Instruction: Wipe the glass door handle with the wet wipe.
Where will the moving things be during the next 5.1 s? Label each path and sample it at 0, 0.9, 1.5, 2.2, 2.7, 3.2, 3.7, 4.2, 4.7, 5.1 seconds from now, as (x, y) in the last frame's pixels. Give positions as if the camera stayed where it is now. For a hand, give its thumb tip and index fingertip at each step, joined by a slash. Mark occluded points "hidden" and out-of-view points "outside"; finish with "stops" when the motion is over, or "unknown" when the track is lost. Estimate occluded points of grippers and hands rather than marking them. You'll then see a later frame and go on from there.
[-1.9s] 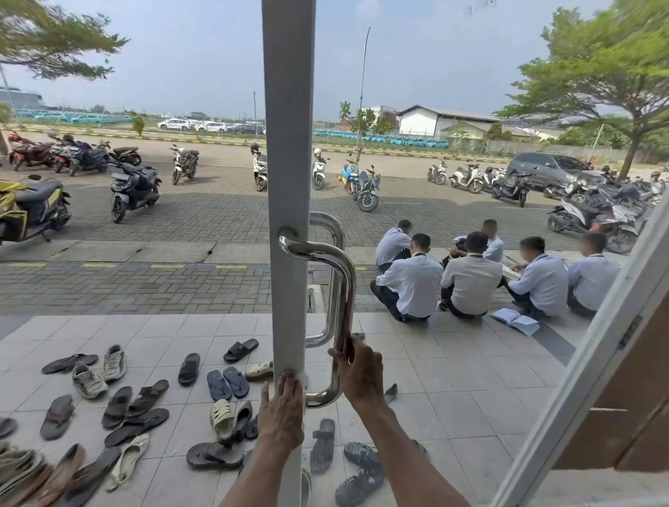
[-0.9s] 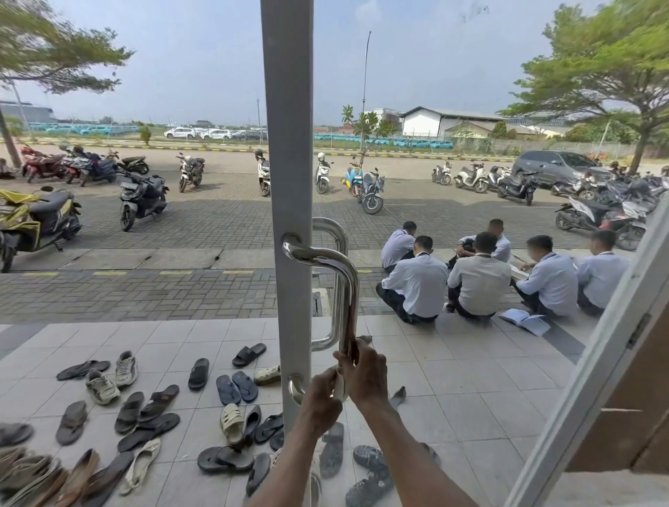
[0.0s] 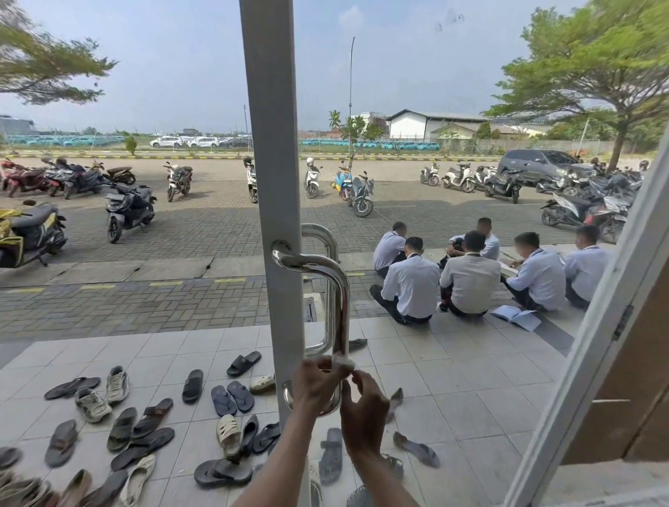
white wet wipe: (343, 363) (328, 390) (331, 382) (331, 378) (335, 340) (340, 314) (337, 322) (330, 278) (317, 269) (282, 263)
left hand: (353, 364)/(349, 365) (326, 385)/(344, 380) (314, 413)/(319, 395) (298, 423)/(300, 389) (311, 429)/(302, 398) (296, 398)/(297, 362) (286, 359)/(294, 313) (289, 346)/(290, 297) (302, 353)/(283, 295) (308, 353)/(285, 295)
right hand: (344, 379)/(348, 369) (338, 373)/(337, 374) (332, 380)/(333, 387) (329, 378)/(336, 379) (327, 339)/(337, 335) (329, 313)/(337, 311) (329, 322)/(336, 322) (326, 286)/(334, 277) (314, 276)/(316, 256) (290, 265)/(289, 268)

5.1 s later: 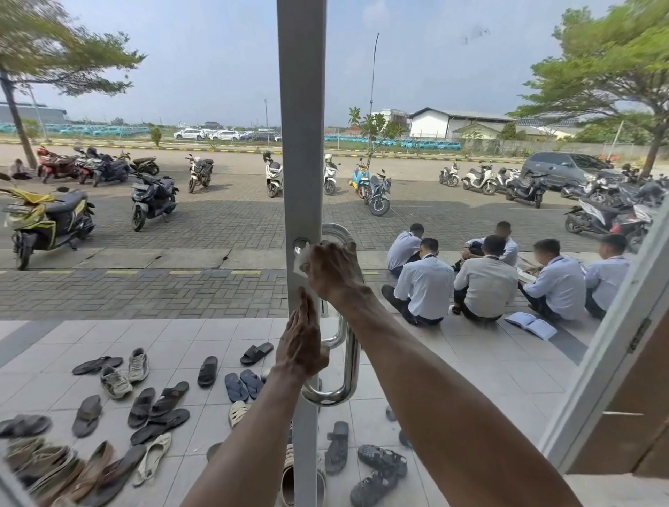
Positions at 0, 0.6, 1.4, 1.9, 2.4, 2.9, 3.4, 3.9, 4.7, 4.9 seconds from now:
white wet wipe: (304, 260) hidden hidden (309, 247) (304, 247) (308, 251) (351, 274) (354, 302) (357, 286) (353, 332)
left hand: (324, 345)/(305, 289) (335, 340)/(316, 311) (334, 341)/(317, 309) (342, 346)/(318, 304) unknown
right hand: (312, 262)/(311, 265) (299, 257)/(304, 234) (294, 252)/(291, 258) (321, 261)/(317, 263) (296, 269)/(294, 272) (323, 269)/(324, 251) (342, 274)/(358, 265) (344, 296)/(358, 302) (343, 285)/(361, 278) (342, 329)/(352, 330)

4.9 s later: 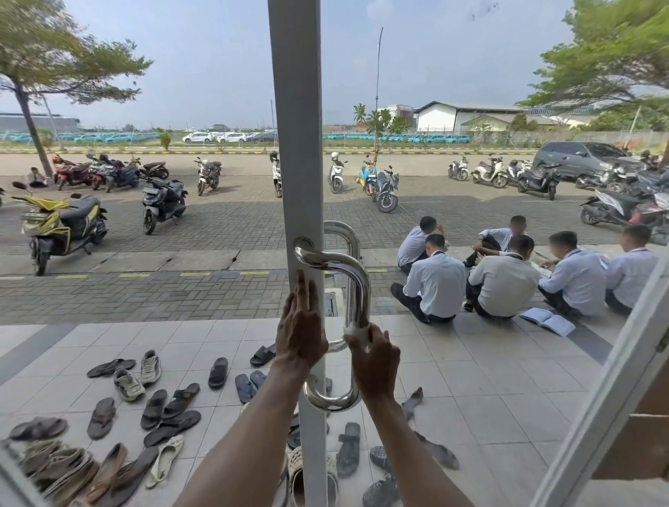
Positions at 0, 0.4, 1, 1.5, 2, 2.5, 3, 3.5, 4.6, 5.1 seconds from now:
white wet wipe: (359, 336) (360, 310) (358, 371) (358, 334) (356, 384) (349, 396) (347, 396) (346, 397) (331, 399) (343, 405)
left hand: (315, 327)/(308, 280) (316, 332)/(307, 284) (315, 333)/(307, 282) (324, 336)/(307, 282) (315, 339)/(307, 284) (314, 341)/(307, 284) (324, 393)/(328, 350) (339, 428)/(350, 385) (337, 428)/(317, 380) (339, 433)/(332, 385)
right hand: (347, 332)/(357, 333) (347, 306)/(360, 304) (348, 369)/(354, 370) (344, 329)/(354, 325) (345, 382)/(354, 375) (337, 394)/(344, 398) (336, 397)/(343, 403) (350, 409)/(359, 397) (352, 356)/(362, 352) (352, 355)/(364, 349)

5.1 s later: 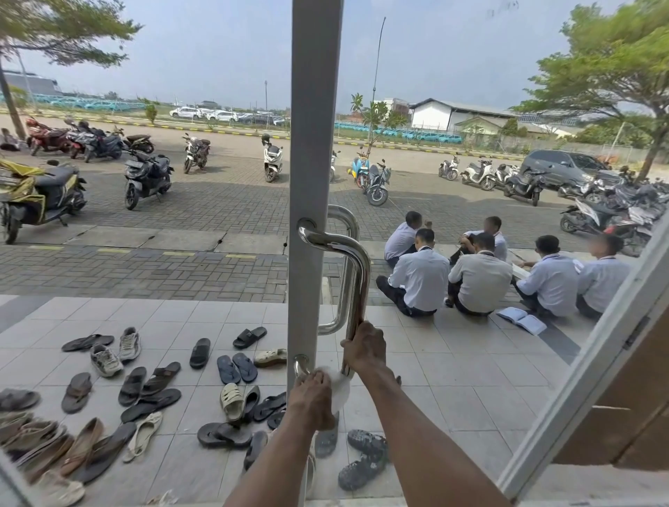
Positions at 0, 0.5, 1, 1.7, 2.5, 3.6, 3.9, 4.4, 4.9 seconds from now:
white wet wipe: (333, 385) (332, 388) (338, 386) (334, 380) (320, 377) (320, 375) (320, 371) (318, 372) (345, 368)
left hand: (329, 411)/(324, 365) (327, 414)/(321, 371) (332, 413)/(327, 377) (337, 416)/(323, 365) (325, 409)/(307, 359) (322, 411)/(305, 359) (315, 407)/(303, 357) (307, 389)/(303, 355) (341, 361)/(348, 372)

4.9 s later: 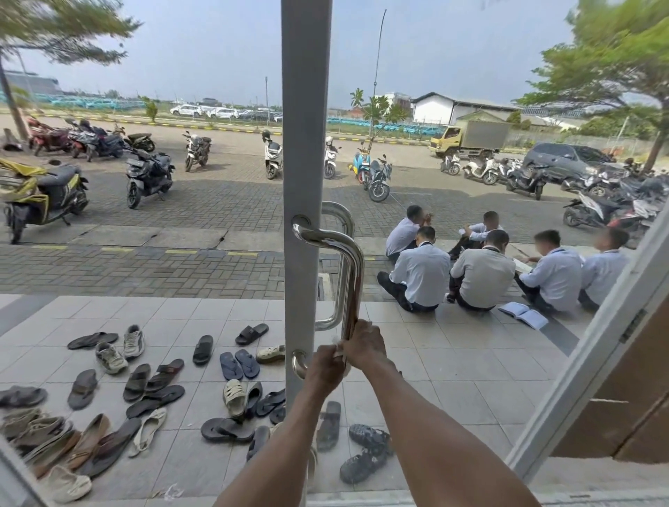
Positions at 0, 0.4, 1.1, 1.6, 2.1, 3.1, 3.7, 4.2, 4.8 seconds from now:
white wet wipe: (340, 362) (345, 288) (274, 249) (39, 276) hidden hidden hidden hidden hidden
left hand: (336, 355)/(343, 365) (347, 297)/(357, 297) (264, 260)/(281, 260) (24, 287)/(58, 282) unknown
right hand: (338, 340)/(352, 333) (350, 278)/(358, 295) (331, 258)/(350, 247) (147, 256)/(186, 229) outside unknown

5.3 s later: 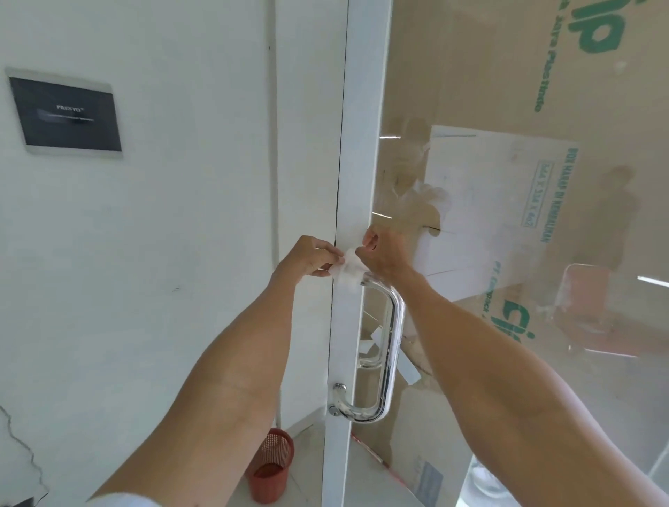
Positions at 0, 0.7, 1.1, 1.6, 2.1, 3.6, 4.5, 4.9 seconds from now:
white wet wipe: (349, 269) (346, 268) (343, 261) (348, 260) hidden (357, 273) (387, 283) (352, 268)
left hand: (343, 265)/(341, 259) (329, 254)/(338, 248) (344, 245)/(331, 230) (346, 244)/(338, 225) (345, 245)/(337, 228) (348, 247)/(337, 234) (356, 256)/(338, 265) (358, 255)/(340, 263)
right hand: (363, 255)/(364, 249) (350, 272)/(358, 273) (350, 268)/(350, 265) (353, 268)/(355, 271) (350, 279)/(349, 274) (372, 292)/(367, 275) (384, 297)/(396, 279) (358, 281)/(361, 269)

